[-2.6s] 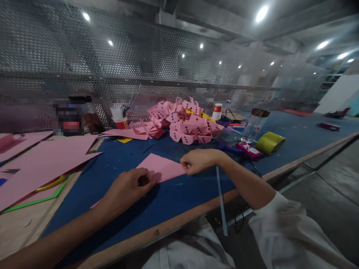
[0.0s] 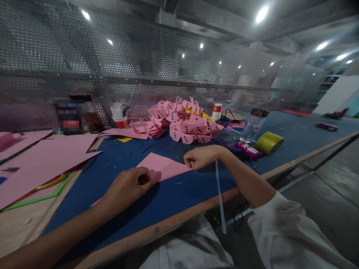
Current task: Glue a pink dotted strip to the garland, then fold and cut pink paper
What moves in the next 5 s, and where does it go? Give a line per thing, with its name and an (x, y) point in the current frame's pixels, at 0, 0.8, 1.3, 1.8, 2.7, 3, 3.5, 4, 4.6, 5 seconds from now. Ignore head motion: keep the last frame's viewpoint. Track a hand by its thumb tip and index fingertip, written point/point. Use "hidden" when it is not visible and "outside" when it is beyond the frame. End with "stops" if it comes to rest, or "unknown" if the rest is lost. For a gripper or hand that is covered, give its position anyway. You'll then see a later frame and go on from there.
left hand: (156, 178)/(147, 186) (155, 179)/(146, 186) (146, 183)/(142, 187) (137, 187)/(133, 189) (126, 190)/(121, 192) (125, 190)/(117, 195) (122, 190)/(115, 196) (120, 191)/(112, 198) (115, 193)/(106, 201) (113, 195)/(102, 203)
right hand: (197, 167)/(191, 169) (174, 176)/(172, 172) (172, 178)/(173, 175) stops

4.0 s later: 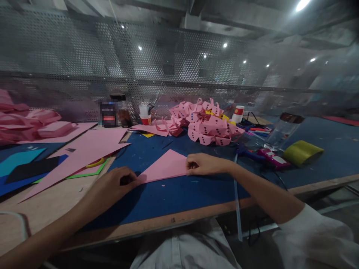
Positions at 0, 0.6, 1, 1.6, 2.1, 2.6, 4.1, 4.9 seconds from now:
left hand: (144, 178)/(136, 184) (140, 180)/(131, 186) (138, 181)/(129, 186) (136, 181)/(128, 186) (135, 181)/(124, 186) (132, 182)/(124, 186) (163, 173)/(153, 179) (162, 176)/(156, 178)

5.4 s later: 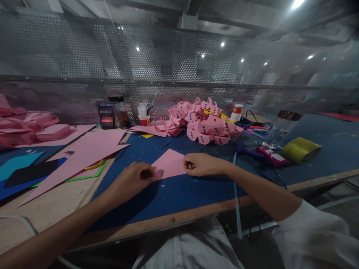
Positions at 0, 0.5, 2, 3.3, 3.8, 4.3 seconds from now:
left hand: (156, 177)/(153, 178) (147, 179)/(145, 180) (139, 180)/(136, 181) (162, 176)/(161, 177) stops
right hand: (191, 172)/(189, 172) (195, 171)/(190, 171) (209, 167)/(201, 167) (186, 173)/(186, 171) (175, 175)/(177, 172) (169, 177)/(171, 173)

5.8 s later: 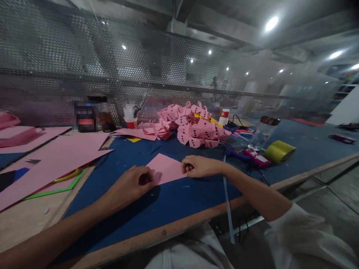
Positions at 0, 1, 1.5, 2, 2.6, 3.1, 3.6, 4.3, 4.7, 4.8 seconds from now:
left hand: (155, 181)/(151, 184) (149, 184)/(151, 183) (144, 186)/(146, 184) (136, 189)/(142, 184) (114, 195)/(125, 190) (131, 191)/(136, 187) (140, 187)/(141, 190) (141, 186)/(145, 188) (141, 184)/(149, 186) (141, 183)/(149, 185)
right hand: (191, 175)/(185, 174) (192, 174)/(186, 174) (192, 174)/(186, 174) (192, 174)/(187, 173) (194, 174)/(187, 174) (193, 174)/(187, 174) (180, 177)/(179, 175) (176, 179)/(175, 178) stops

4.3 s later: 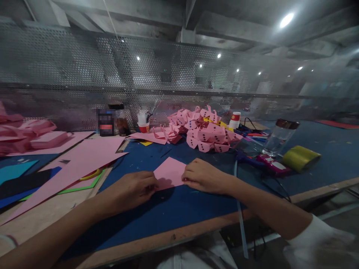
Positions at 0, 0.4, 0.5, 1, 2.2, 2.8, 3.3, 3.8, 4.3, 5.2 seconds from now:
left hand: (152, 188)/(156, 191) (152, 186)/(159, 188) (152, 185)/(159, 188) (157, 187)/(159, 189) (159, 183)/(151, 188) (157, 183)/(147, 188) (153, 185)/(141, 189) (147, 188)/(136, 191) (141, 188)/(134, 192) (138, 191)/(129, 194)

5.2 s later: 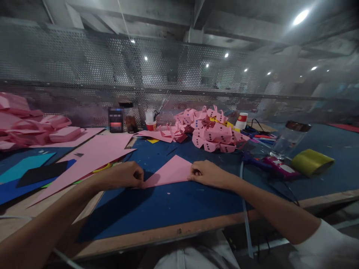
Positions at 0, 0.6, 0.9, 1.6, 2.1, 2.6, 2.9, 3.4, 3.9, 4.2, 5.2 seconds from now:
left hand: (145, 185)/(137, 188) (146, 185)/(135, 186) (145, 185)/(133, 185) (146, 186)/(146, 186) (144, 187)/(136, 184) (155, 183)/(153, 179) (163, 179)/(160, 180) (164, 180)/(156, 182) stops
right hand: (189, 178)/(194, 178) (189, 178)/(195, 178) (190, 178)/(196, 177) (191, 178)/(197, 177) (192, 177)/(197, 177) (191, 178)/(197, 177) (191, 178)/(197, 177) (193, 177)/(197, 176) (194, 177)/(199, 176) (196, 177)/(200, 175) (198, 177)/(203, 175)

